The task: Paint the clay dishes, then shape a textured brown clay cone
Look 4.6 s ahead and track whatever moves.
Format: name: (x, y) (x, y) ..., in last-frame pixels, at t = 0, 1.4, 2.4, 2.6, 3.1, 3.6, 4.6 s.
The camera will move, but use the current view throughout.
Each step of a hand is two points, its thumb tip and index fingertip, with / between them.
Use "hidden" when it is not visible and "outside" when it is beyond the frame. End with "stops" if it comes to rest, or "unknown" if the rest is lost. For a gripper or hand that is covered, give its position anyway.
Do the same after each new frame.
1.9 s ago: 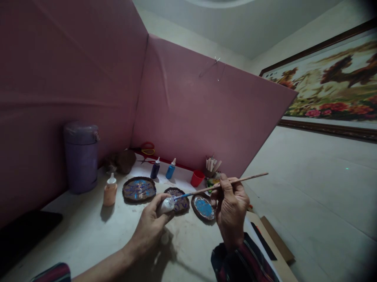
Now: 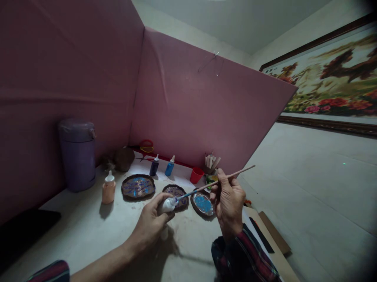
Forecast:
long wooden paintbrush: (216, 183) (222, 187) (226, 185) (223, 185) (216, 186) (218, 187) (228, 190)
left hand: (172, 213)/(175, 201) (168, 208)/(171, 197) (172, 209)/(173, 197) (174, 210)/(175, 198) (176, 205)/(176, 194) stops
right hand: (223, 169)/(222, 179) (218, 176)/(221, 188) (224, 174)/(229, 187) (221, 173)/(226, 186) (215, 178)/(221, 186) (214, 178)/(222, 189) (219, 180)/(226, 196)

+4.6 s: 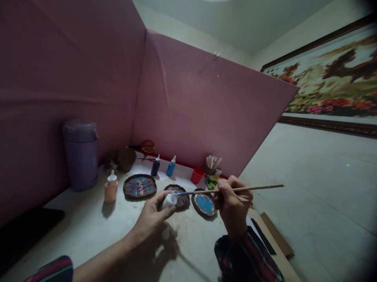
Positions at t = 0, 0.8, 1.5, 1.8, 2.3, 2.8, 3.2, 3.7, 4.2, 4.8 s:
small white paint bottle: (170, 201) (171, 202) (170, 203) (171, 204) (170, 202) (173, 203) (175, 205) (178, 208) (174, 203) (170, 201)
long wooden paintbrush: (229, 190) (232, 190) (233, 189) (224, 189) (227, 188) (230, 188) (231, 188) (234, 189) (245, 197) (234, 205)
left hand: (177, 204)/(177, 193) (177, 211)/(178, 196) (174, 209)/(175, 197) (172, 208)/(174, 196) (174, 209)/(176, 196) (177, 211)/(180, 197) (178, 214)/(183, 197) (179, 218)/(185, 199) (178, 209)/(180, 193) (177, 205)/(175, 191)
right hand: (220, 179)/(227, 196) (223, 180)/(231, 196) (224, 181)/(232, 196) (221, 181)/(228, 189) (224, 177)/(231, 186) (224, 176)/(231, 187) (224, 176)/(231, 188) (225, 179)/(236, 191) (243, 190)/(249, 199) (231, 199)/(231, 202)

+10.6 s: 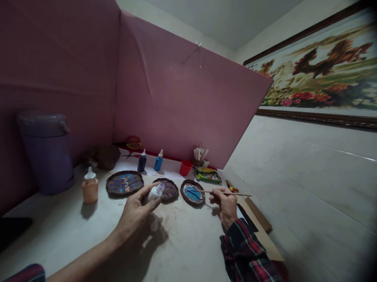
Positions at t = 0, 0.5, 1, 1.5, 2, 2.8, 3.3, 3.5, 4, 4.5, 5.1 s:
small white paint bottle: (156, 192) (155, 193) (156, 193) (156, 192) (156, 193) (156, 192) (156, 192) (156, 192) (156, 192) (156, 193) (160, 199)
long wooden paintbrush: (220, 193) (221, 192) (221, 193) (225, 192) (223, 193) (223, 194) (223, 194) (225, 194) (227, 196) (230, 195) (218, 195)
left hand: (161, 195)/(159, 183) (161, 196)/(159, 183) (162, 195)/(160, 183) (161, 196)/(159, 183) (161, 196)/(159, 183) (162, 196)/(159, 184) (162, 196)/(159, 184) (162, 196)/(159, 184) (162, 196)/(159, 183) (162, 197)/(160, 184) (163, 205)/(166, 191)
right hand: (213, 188)/(216, 192) (213, 188)/(216, 191) (212, 189)/(215, 191) (216, 189)/(219, 190) (216, 189)/(218, 190) (217, 191)/(218, 190) (217, 191)/(218, 191) (218, 192)/(219, 192) (219, 192)/(220, 192) (221, 191)/(223, 192) (217, 193)/(216, 194)

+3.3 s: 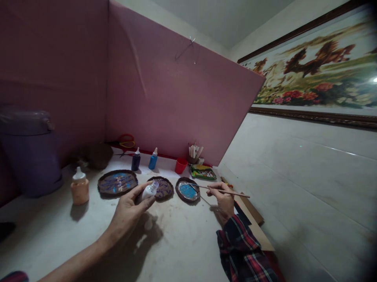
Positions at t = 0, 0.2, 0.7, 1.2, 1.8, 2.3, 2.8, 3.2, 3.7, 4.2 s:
small white paint bottle: (150, 190) (150, 190) (150, 190) (150, 191) (154, 197) (153, 199) (152, 198) (150, 195) stops
long wooden paintbrush: (217, 190) (219, 190) (221, 192) (224, 191) (211, 192) (220, 200) (211, 202) (207, 199) (222, 187) (219, 190)
left hand: (156, 194)/(153, 182) (156, 194)/(153, 182) (156, 194)/(153, 182) (156, 195)/(154, 183) (157, 203)/(160, 189) (157, 205)/(162, 193) (154, 202)/(158, 191) (153, 200)/(156, 189) (153, 199)/(153, 186) (153, 198)/(152, 186)
right hand: (211, 188)/(212, 187) (212, 188)/(213, 188) (213, 189)/(214, 189) (215, 188)/(216, 188) (210, 189)/(209, 190) (209, 196)/(209, 202) (207, 192)/(208, 205) (208, 190)/(210, 201) (217, 182)/(218, 187) (215, 185)/(218, 189)

